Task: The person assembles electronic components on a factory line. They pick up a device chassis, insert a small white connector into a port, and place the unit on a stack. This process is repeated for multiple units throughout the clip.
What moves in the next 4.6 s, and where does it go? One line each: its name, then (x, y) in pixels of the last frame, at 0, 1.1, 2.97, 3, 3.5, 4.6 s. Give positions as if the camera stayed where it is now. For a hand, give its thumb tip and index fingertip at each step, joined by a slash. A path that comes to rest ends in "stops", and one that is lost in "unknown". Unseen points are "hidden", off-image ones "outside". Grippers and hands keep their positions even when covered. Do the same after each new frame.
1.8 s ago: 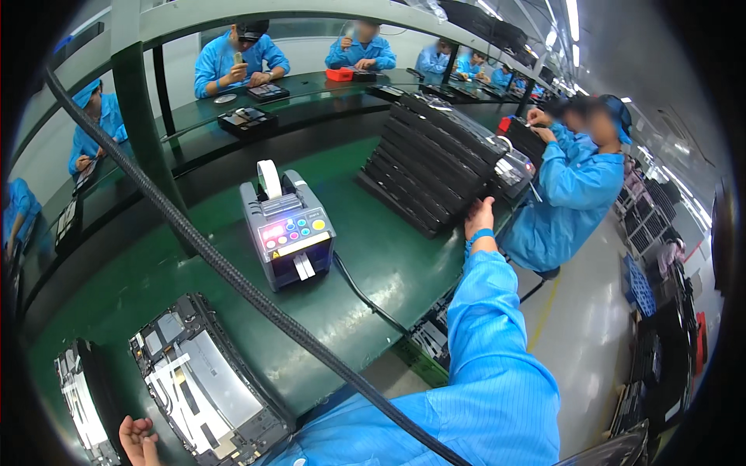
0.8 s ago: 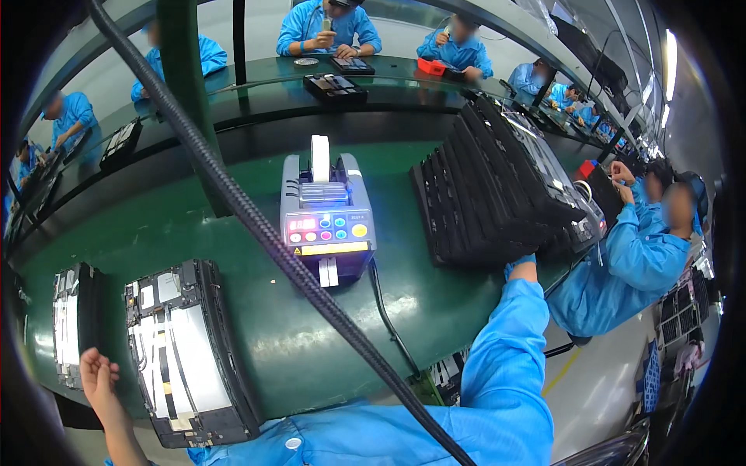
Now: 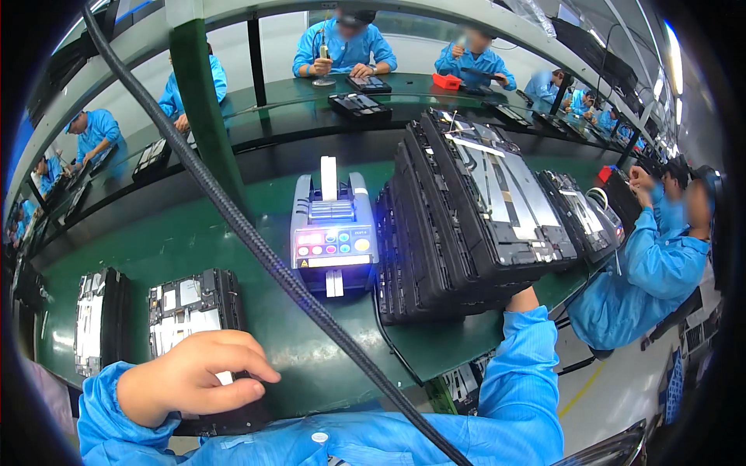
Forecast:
black and silver tablet chassis: (192, 320) (192, 320) (208, 367) (209, 368) (218, 367) (206, 354)
small white tape strips: (335, 283) (343, 271) (139, 295) (141, 294) (143, 277) (158, 283)
left hand: (258, 392)/(271, 382) (166, 387)/(163, 383) (172, 343)/(166, 328) (172, 343)/(165, 327) (164, 328)/(168, 309) (173, 339)/(176, 318)
right hand: (527, 231)/(515, 225) (336, 268)/(328, 280) (171, 306)/(164, 296) (173, 307)/(166, 295) (169, 302)/(165, 286) (179, 296)/(190, 297)

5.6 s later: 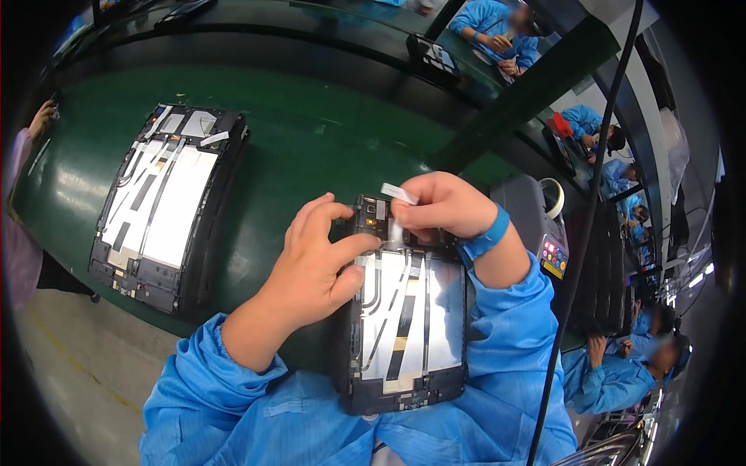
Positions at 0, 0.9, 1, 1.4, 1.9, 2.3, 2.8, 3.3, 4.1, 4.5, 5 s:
black and silver tablet chassis: (406, 305) (406, 308) (407, 310) (406, 317) (435, 318) (411, 312) (403, 308) (394, 309) (392, 305) (196, 226) (154, 182)
small white tape strips: (399, 193) (406, 193) (405, 216) (433, 277) (467, 361) (507, 230) (471, 215) (446, 249) (445, 246) (288, 137) (221, 130)
left hand: (347, 271)/(369, 244) (347, 270)/(369, 240) (347, 269)/(370, 240) (353, 275)/(361, 238) (426, 356)/(433, 346) (435, 269)/(458, 238) (421, 272)/(436, 240) (424, 246)/(422, 238) (343, 328)/(309, 271) (120, 266)/(122, 166) (98, 193)/(121, 138)
right hand: (393, 216)/(397, 226) (400, 224)/(394, 213) (408, 240)/(385, 223) (387, 276)/(378, 245) (443, 347)/(448, 333) (480, 243)/(481, 232) (454, 231)/(456, 216) (440, 236)/(439, 238) (439, 358)/(453, 299) (396, 404)/(391, 311) (451, 381)/(456, 345)

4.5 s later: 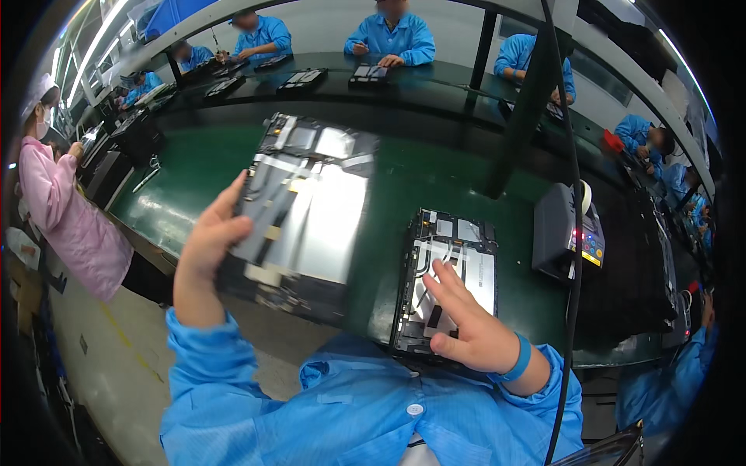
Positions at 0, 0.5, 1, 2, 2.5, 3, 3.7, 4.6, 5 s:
black and silver tablet chassis: (303, 216) (267, 203) (257, 191) (271, 205) stops
black and silver tablet chassis: (451, 283) (451, 283) (451, 283) (451, 283) (448, 291) stops
small white tape strips: (358, 160) (317, 169) (299, 163) (312, 164) stops
small white tape strips: (574, 270) (574, 270) (574, 270) (481, 310) (443, 205) (399, 222) (412, 214) (433, 200) (431, 202)
left hand: (251, 224)/(254, 178) (223, 201)/(240, 171) (215, 196)/(225, 172) (444, 332)/(441, 324) (412, 247)/(412, 237) (414, 255)/(415, 249) stops
right hand: (429, 344)/(432, 275) (491, 353)/(495, 320) (563, 296)/(560, 294) (465, 326)/(471, 309) (441, 245)/(441, 215) (428, 242)/(408, 220) (429, 237)/(421, 217) (430, 232)/(433, 216) (430, 234)/(435, 218)

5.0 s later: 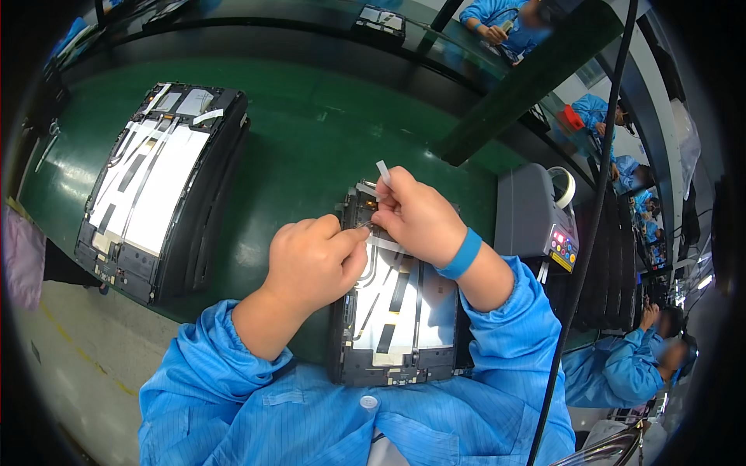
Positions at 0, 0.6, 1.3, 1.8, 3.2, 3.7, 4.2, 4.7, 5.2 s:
small white tape strips: (384, 174) (384, 171) (390, 176) (385, 176) (390, 173) (393, 171) (371, 187) (397, 181) (382, 184)
left hand: (354, 241)/(361, 235) (357, 244)/(358, 238) (355, 247)/(352, 230) (353, 247)/(354, 233) (355, 246)/(365, 212) (354, 251)/(365, 221) (369, 265)/(364, 222) (365, 260)/(363, 223) (363, 258)/(368, 225)
right hand: (376, 214)/(385, 193) (378, 211)/(388, 191) (376, 216)/(385, 196) (374, 212)/(383, 195) (379, 214)/(388, 193) (383, 214)/(393, 191) (376, 216)/(379, 206) (388, 205)/(396, 208) (382, 201)/(389, 202)

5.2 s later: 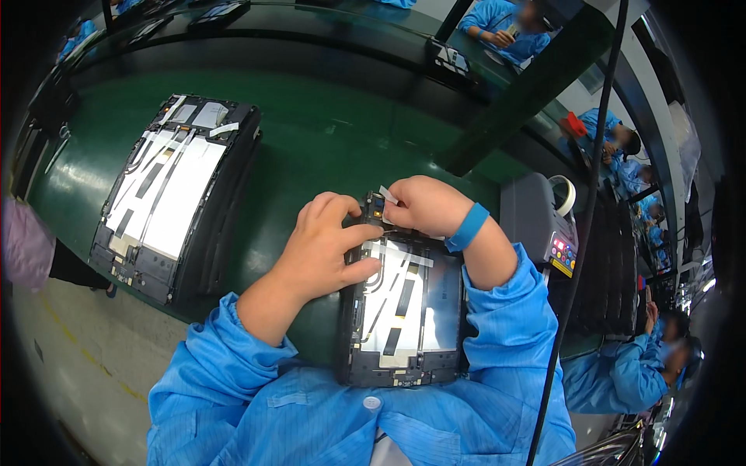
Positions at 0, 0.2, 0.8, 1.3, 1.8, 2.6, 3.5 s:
black and silver tablet chassis: (404, 297) (405, 296) (408, 298) (429, 297) (397, 294) (379, 307) (377, 310)
small white tape strips: (388, 195) (400, 182) (425, 246) (450, 320) (459, 257) (446, 205) hidden
left hand: (370, 265)/(374, 234) (369, 264)/(374, 232) (371, 265)/(375, 231) (435, 327)/(440, 318) (450, 248)/(454, 237) (410, 265)/(424, 251) (411, 256)/(411, 243)
right hand: (388, 211)/(394, 212) (395, 208)/(402, 202) (400, 263)/(391, 248) (449, 329)/(460, 311) (428, 303)/(450, 261) (431, 245)/(437, 208) (424, 255)/(439, 253)

